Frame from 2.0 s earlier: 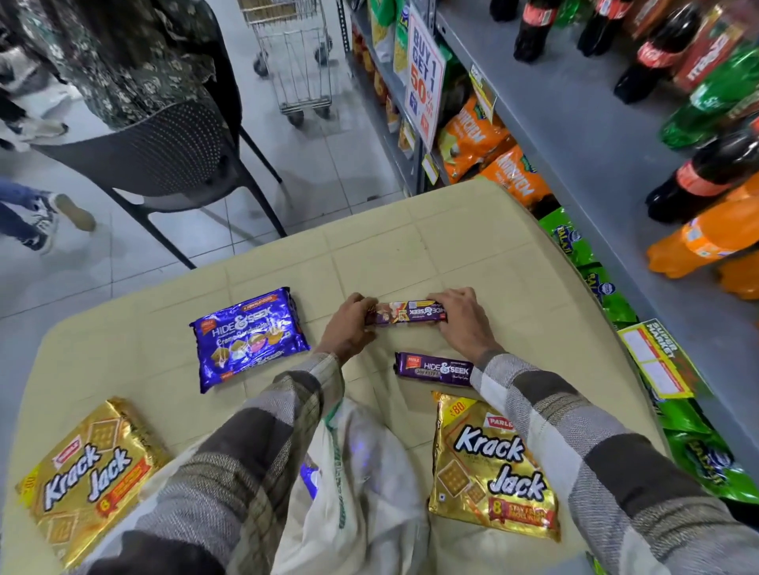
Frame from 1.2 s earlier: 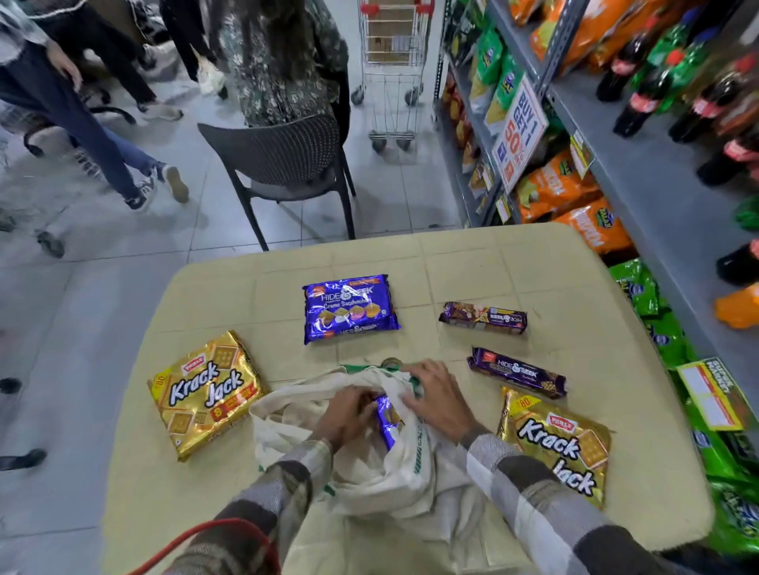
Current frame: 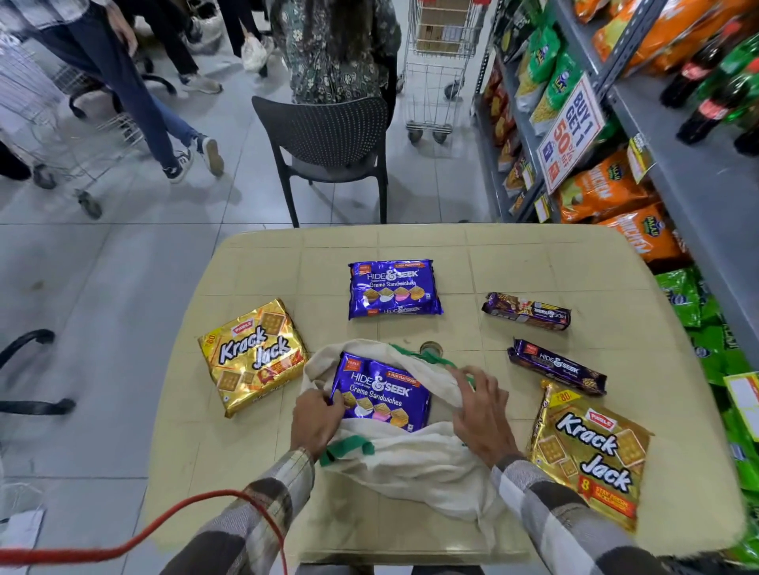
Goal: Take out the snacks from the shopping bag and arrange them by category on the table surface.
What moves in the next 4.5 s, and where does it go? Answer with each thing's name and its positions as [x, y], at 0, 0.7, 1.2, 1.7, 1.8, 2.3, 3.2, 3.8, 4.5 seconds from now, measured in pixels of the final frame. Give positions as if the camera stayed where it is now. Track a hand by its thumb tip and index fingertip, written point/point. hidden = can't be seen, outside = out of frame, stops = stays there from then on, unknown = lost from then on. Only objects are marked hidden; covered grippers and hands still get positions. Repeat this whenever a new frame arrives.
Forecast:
white cloth shopping bag: [409, 462] [389, 430] stops
blue Hide & Seek creme sandwich pack: [382, 394] [385, 394] [375, 377] [295, 401] [271, 421] [235, 482] [242, 475] [250, 463] [250, 463]
left hand: [339, 390]/[339, 408] [348, 373]/[342, 371] [327, 366]/[321, 367] [229, 405]/[228, 412] [209, 431]/[210, 438] [176, 509]/[178, 521] [231, 440]/[226, 434] [509, 367]/[504, 352] [527, 357]/[537, 343]
right hand: [461, 413]/[448, 375] [411, 400]/[420, 398] [402, 373]/[424, 372] [315, 391]/[335, 393] [297, 409]/[313, 410] [268, 472]/[285, 450] [344, 410]/[346, 406] [593, 379]/[589, 371] [588, 389]/[586, 363]

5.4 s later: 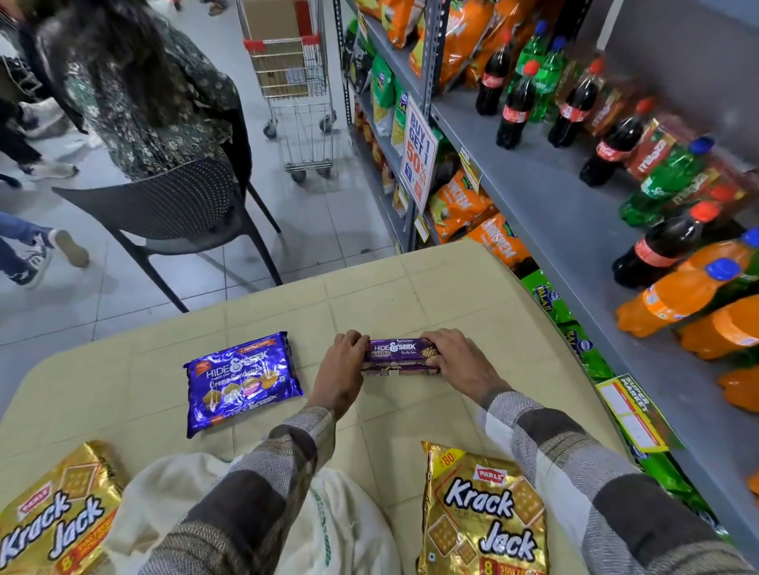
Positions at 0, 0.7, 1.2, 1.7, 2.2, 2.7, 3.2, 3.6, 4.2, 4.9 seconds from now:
gold Krack Jack pack: [53, 522] [53, 522] [53, 522] [56, 531] outside [154, 402] [434, 437] [481, 495] [485, 495] [519, 461]
left hand: [361, 362]/[367, 341] [323, 408]/[296, 358] outside outside outside [80, 432]/[86, 449] [384, 450]/[381, 460] [442, 501]/[436, 504] [444, 517]/[426, 506] outside
right hand: [433, 359]/[422, 336] [406, 373]/[412, 328] [213, 466]/[209, 427] [92, 492]/[121, 477] outside/[42, 496] [185, 407]/[216, 415] [479, 465]/[487, 481] [533, 519]/[546, 546] [531, 527]/[544, 521] [158, 573]/[147, 566]

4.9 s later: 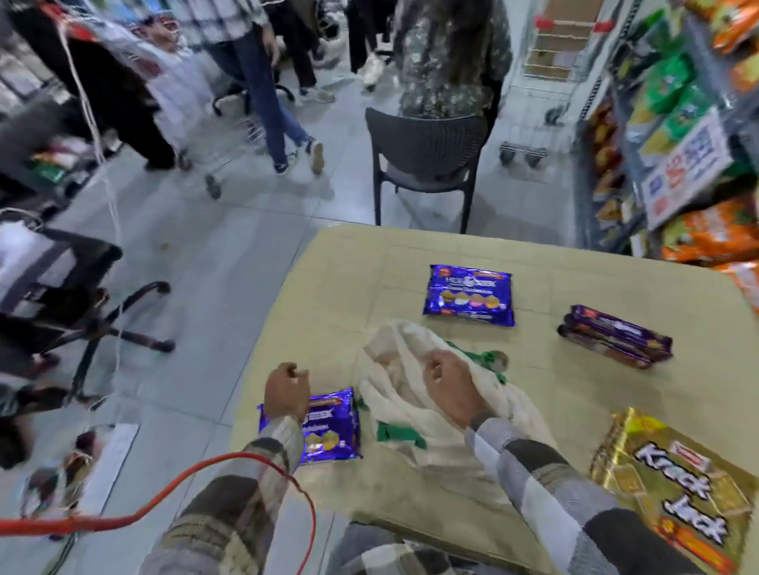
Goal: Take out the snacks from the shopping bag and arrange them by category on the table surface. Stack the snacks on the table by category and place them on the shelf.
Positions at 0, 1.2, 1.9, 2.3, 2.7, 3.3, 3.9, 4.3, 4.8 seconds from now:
blue Hide & Seek creme sandwich pack: [320, 427] [336, 339] [478, 277] [469, 284] [467, 286] [467, 289] [586, 255] outside hidden
blue Hide & Seek creme sandwich pack: [470, 294] [470, 294] [470, 294] [470, 294] [470, 294] [467, 312] [577, 296] outside hidden
left hand: [301, 377]/[293, 376] [306, 313]/[301, 329] [447, 259]/[444, 269] [439, 272]/[436, 274] [433, 265]/[426, 282] [431, 271]/[447, 290] [546, 212]/[556, 253] outside unknown
right hand: [425, 375]/[415, 368] [369, 344]/[372, 355] [510, 282]/[507, 288] [493, 291]/[499, 287] [498, 281]/[515, 287] [509, 290]/[494, 302] [656, 280]/[623, 297] outside unknown

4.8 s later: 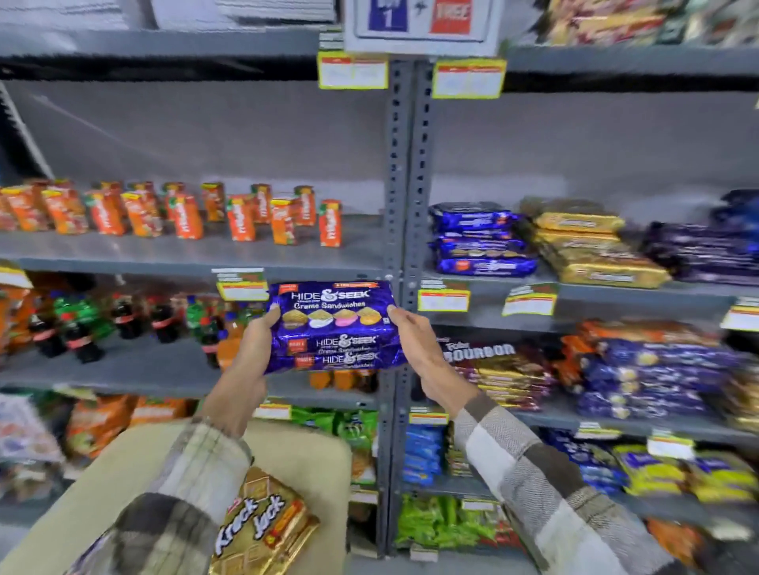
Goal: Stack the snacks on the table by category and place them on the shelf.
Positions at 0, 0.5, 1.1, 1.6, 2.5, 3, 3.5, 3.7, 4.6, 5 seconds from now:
blue Hide & Seek creme sandwich pack: [332, 314] [487, 262] [496, 217] [483, 219] [476, 220] stops
blue Hide & Seek creme sandwich pack: [336, 358] [490, 303] [496, 249] [484, 246] [460, 243] stops
gold Krack Jack pack: [255, 522] [255, 522] [255, 522] [255, 522] [255, 522] [255, 522] [255, 522] [251, 542] [264, 517] [291, 413]
gold Krack Jack pack: [296, 543] [296, 543] [296, 543] [296, 543] [296, 543] [296, 543] [296, 543] outside outside [306, 475]
left hand: [282, 308]/[304, 320] [436, 253]/[455, 261] [453, 212]/[466, 223] [441, 208]/[445, 224] [374, 238]/[340, 208] [209, 440]/[150, 435] [205, 503]/[166, 508] [205, 529]/[176, 549] [212, 504]/[231, 515] [248, 410]/[280, 406]
right hand: [391, 307]/[380, 318] [545, 261]/[533, 272] [545, 215]/[533, 226] [527, 209]/[515, 225] [395, 237]/[410, 195] [258, 414]/[248, 368] [244, 470]/[237, 438] [250, 481]/[250, 453] [279, 456]/[277, 469] [329, 382]/[320, 392]

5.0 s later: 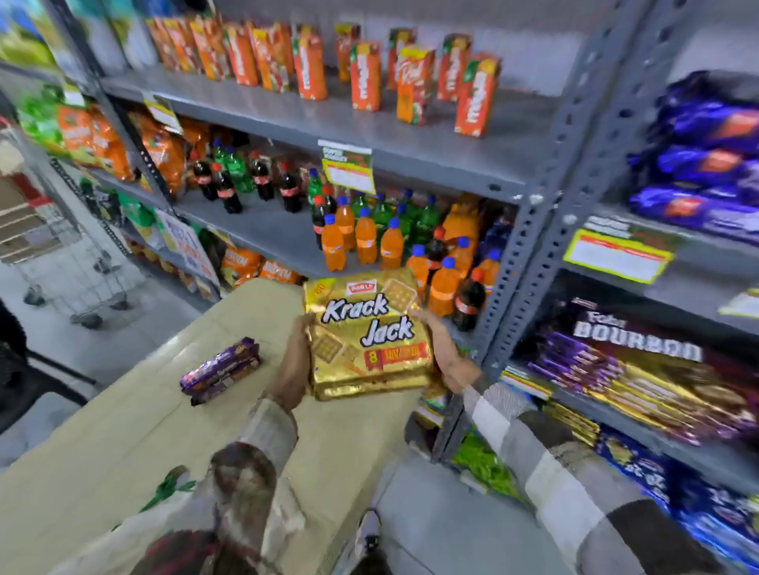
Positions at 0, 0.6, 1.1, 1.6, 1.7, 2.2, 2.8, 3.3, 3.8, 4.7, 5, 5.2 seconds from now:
gold Krack Jack pack: [366, 326] [560, 208] outside outside outside outside outside outside outside stops
gold Krack Jack pack: [372, 384] [517, 328] outside outside outside outside outside outside outside stops
left hand: [317, 313]/[348, 321] [440, 134]/[487, 177] outside outside outside outside outside outside outside [222, 334]/[173, 311] [203, 376]/[165, 355] [209, 386]/[180, 362]
right hand: [409, 312]/[397, 320] [699, 181]/[608, 210] outside unknown

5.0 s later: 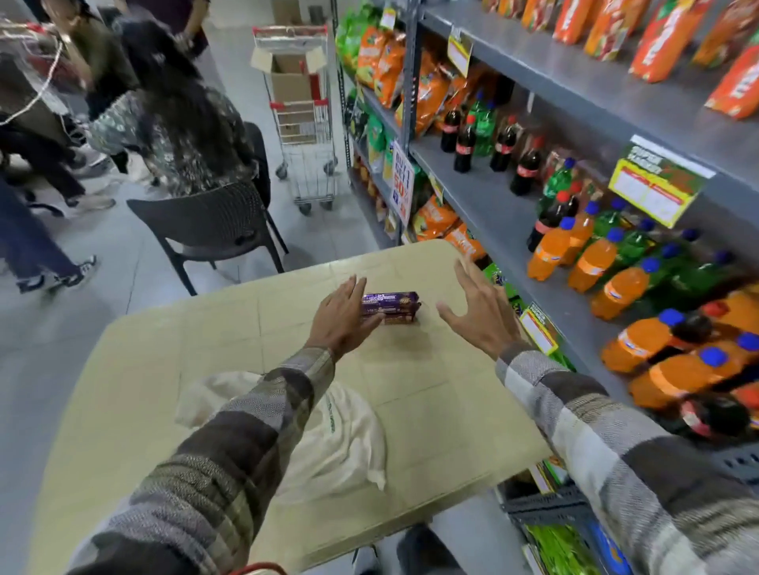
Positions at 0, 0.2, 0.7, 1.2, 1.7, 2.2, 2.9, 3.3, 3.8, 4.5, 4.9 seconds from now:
slim purple Hide & Seek pack: [395, 317] [395, 317] [386, 316] [392, 315] [429, 256] [662, 232] hidden hidden hidden hidden hidden
slim purple Hide & Seek pack: [390, 302] [388, 300] [383, 315] [389, 315] [435, 244] [665, 203] hidden hidden hidden hidden hidden
left hand: [380, 314]/[361, 278] [374, 320]/[363, 286] [360, 314]/[363, 302] [364, 302]/[366, 302] [393, 234]/[396, 231] [610, 197]/[634, 168] unknown
right hand: [438, 304]/[457, 259] [426, 299]/[437, 259] [405, 311]/[405, 301] [418, 307]/[415, 302] [470, 258]/[467, 249] [751, 269]/outside unknown

